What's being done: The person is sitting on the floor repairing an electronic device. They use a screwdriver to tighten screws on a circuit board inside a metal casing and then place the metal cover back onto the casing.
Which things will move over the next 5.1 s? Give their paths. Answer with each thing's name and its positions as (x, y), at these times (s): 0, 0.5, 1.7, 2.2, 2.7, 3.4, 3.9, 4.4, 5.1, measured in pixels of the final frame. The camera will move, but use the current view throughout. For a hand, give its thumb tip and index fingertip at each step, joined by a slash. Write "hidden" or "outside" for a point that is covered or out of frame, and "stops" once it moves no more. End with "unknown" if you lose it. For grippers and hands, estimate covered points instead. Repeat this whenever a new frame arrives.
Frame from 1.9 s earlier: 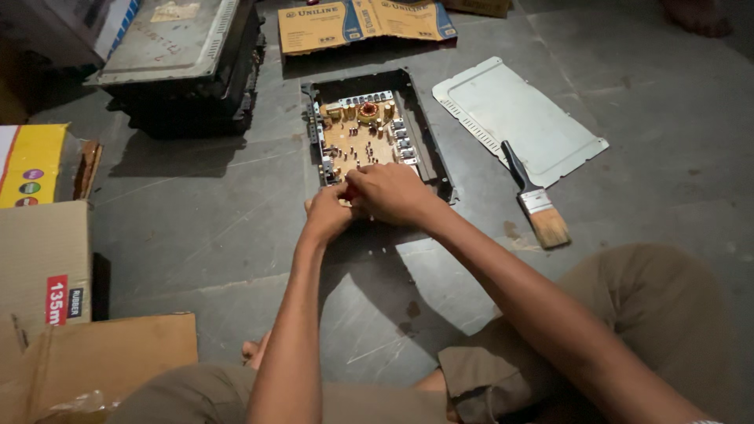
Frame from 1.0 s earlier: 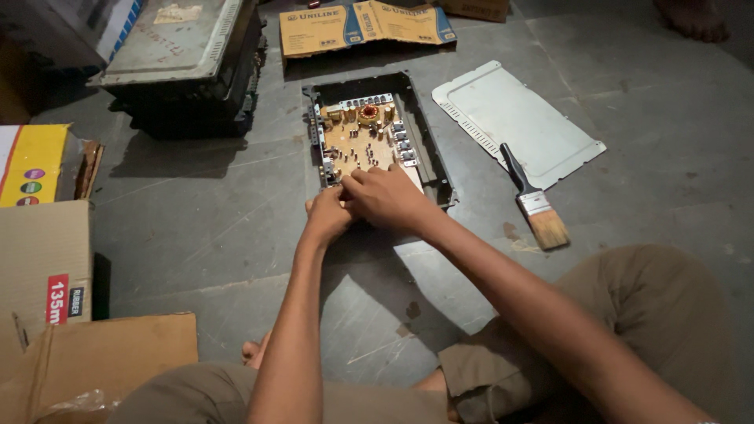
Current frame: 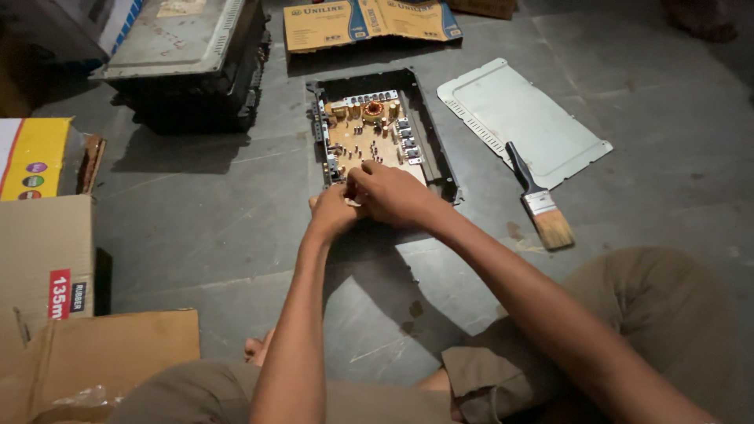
left hand: (367, 205)/(362, 196) (373, 209)/(369, 198) (375, 204)/(365, 195) (371, 205)/(365, 200) (358, 218)/(352, 208) (356, 197)/(353, 187) stops
right hand: (353, 203)/(352, 188) (352, 189)/(369, 174) (364, 194)/(369, 176) (363, 206)/(361, 192) (355, 200)/(355, 181) (351, 190)/(352, 173) (351, 193)/(351, 175) (348, 188)/(357, 170) (348, 196)/(350, 173)

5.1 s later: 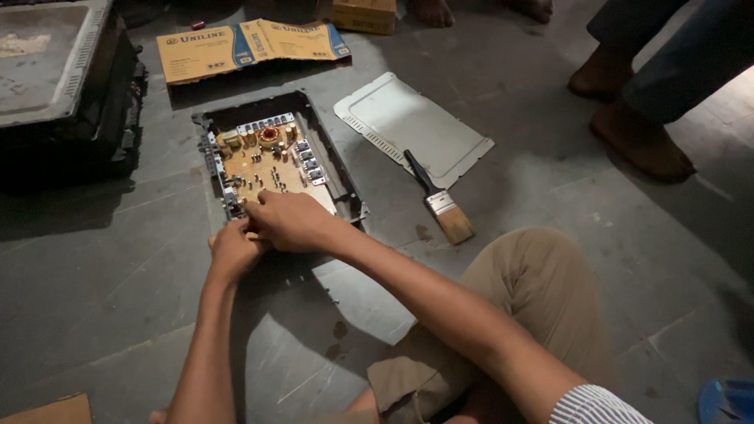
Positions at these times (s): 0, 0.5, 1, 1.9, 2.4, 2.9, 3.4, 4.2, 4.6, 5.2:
paintbrush with black handle: (439, 201) (439, 201) (439, 201) (439, 201) (439, 201) (440, 203) (415, 216) (361, 245) (388, 230) (420, 212)
right hand: (257, 239)/(255, 214) (257, 240)/(256, 215) (260, 234)/(258, 213) (266, 240)/(256, 216) (374, 162)/(389, 138) (389, 189)/(402, 162) (384, 184)/(388, 167) (313, 214)/(307, 207) (363, 175)/(366, 152) (259, 231)/(255, 226)

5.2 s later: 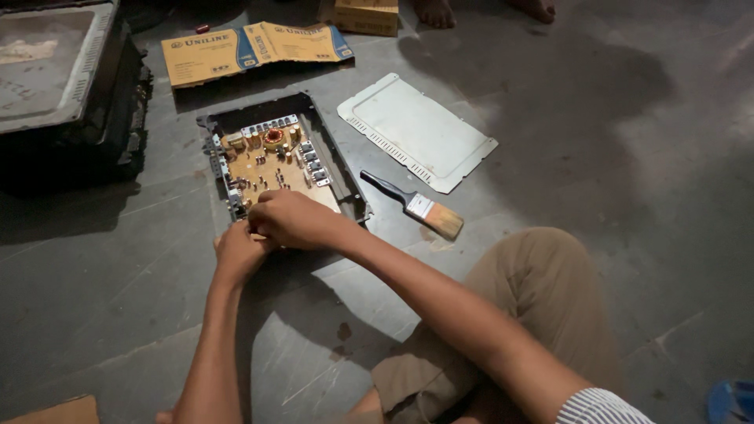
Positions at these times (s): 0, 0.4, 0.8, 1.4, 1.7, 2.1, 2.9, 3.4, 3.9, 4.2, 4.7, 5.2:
red stubby screwdriver: hidden hidden hidden (258, 217) (263, 219) (270, 221) (277, 224) (275, 224) hidden hidden hidden hidden
left hand: (280, 239)/(270, 231) (273, 235)/(269, 222) (272, 235)/(269, 213) (275, 233)/(269, 219) (278, 233)/(271, 212) (282, 232)/(279, 219) (277, 236)/(282, 225) (281, 241)/(282, 225) (283, 240)/(279, 224) (279, 239)/(268, 209) (276, 225)/(271, 211) (271, 232)/(266, 222)
right hand: (261, 230)/(258, 225) (253, 234)/(267, 208) (271, 226)/(277, 205) (262, 223)/(256, 205) (268, 225)/(279, 208) (281, 222)/(268, 208) (283, 223)/(268, 216) (281, 227)/(277, 219) (270, 232)/(273, 219) (267, 232)/(268, 213) (271, 228)/(272, 223) (274, 233)/(278, 228)

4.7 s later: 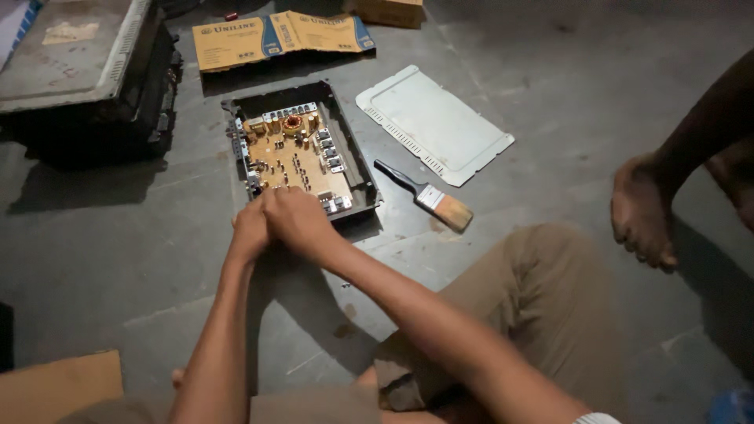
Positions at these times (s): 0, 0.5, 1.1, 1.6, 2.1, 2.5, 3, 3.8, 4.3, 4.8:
red stubby screwdriver: hidden hidden hidden hidden hidden (280, 223) (231, 198) (209, 248) (205, 262) (205, 262)
paintbrush with black handle: (429, 197) (429, 197) (429, 197) (429, 197) (429, 197) (429, 197) (429, 211) (440, 216) stops
black casing with circuit board: (299, 154) (299, 154) (299, 154) (299, 154) (299, 154) (299, 154) (299, 154) (300, 171) stops
left hand: (282, 207)/(278, 193) (279, 213)/(275, 204) (284, 227)/(277, 213) (286, 226)/(282, 219) (288, 226)/(287, 218) (304, 227)/(283, 225) (255, 198)/(236, 200) (220, 252)/(186, 246) (256, 217)/(245, 219) (263, 225)/(250, 234)
right hand: (274, 208)/(276, 204) (276, 213)/(281, 209) (272, 226)/(278, 226) (277, 227)/(268, 211) (272, 231)/(280, 215) (365, 230)/(360, 206) (394, 217)/(405, 206) (372, 207)/(385, 209) (374, 205)/(382, 197) (374, 205)/(380, 198)

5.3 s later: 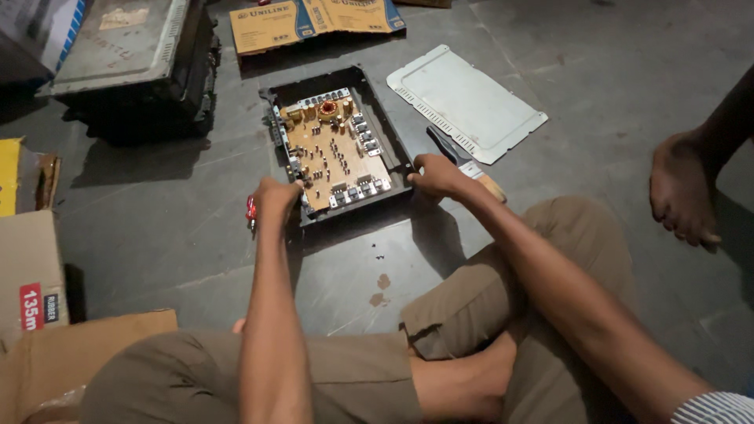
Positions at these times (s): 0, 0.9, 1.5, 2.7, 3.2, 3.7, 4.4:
paintbrush with black handle: (469, 170) (469, 170) (459, 156) (460, 188) stops
light grey metal cover: (468, 102) (468, 102) (468, 102) (465, 105) (454, 98) (429, 95) (352, 142)
black casing with circuit board: (337, 144) (356, 155) stops
left hand: (301, 188)/(282, 195) (304, 192)/(282, 202) (306, 191)/(289, 206) (281, 179)/(278, 199) (206, 175)/(216, 186) (254, 174)/(260, 193) (291, 166)/(294, 176)
right hand: (411, 178)/(417, 173) (420, 170)/(423, 172) (450, 170)/(449, 160) (493, 143)/(491, 146) (460, 127)/(461, 130) (425, 110)/(437, 116) (334, 198)/(332, 207)

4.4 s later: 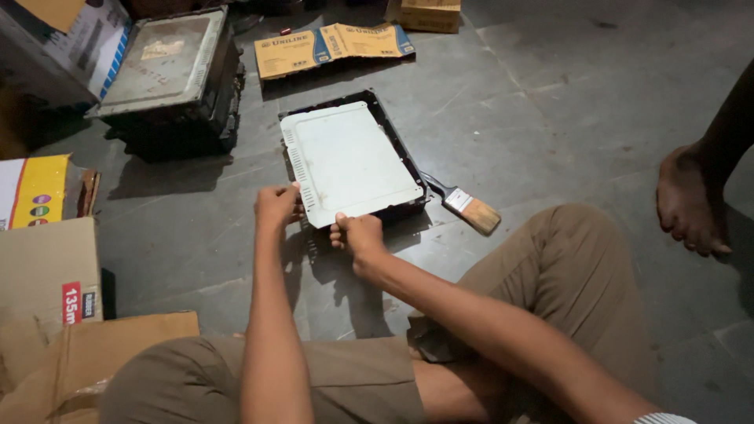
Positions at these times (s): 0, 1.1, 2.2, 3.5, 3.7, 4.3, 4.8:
light grey metal cover: (350, 163) (360, 110) (362, 140) (341, 138) (342, 137) (334, 131) (324, 124)
left hand: (298, 185)/(302, 194) (250, 162)/(275, 145) (296, 166)/(300, 178) (306, 210)/(308, 206) stops
right hand: (338, 215)/(335, 223) (476, 64)/(448, 83) (404, 164)/(403, 158) (391, 149)/(388, 133) (390, 147)/(386, 130) (374, 138)/(373, 116) (345, 136)/(347, 105)

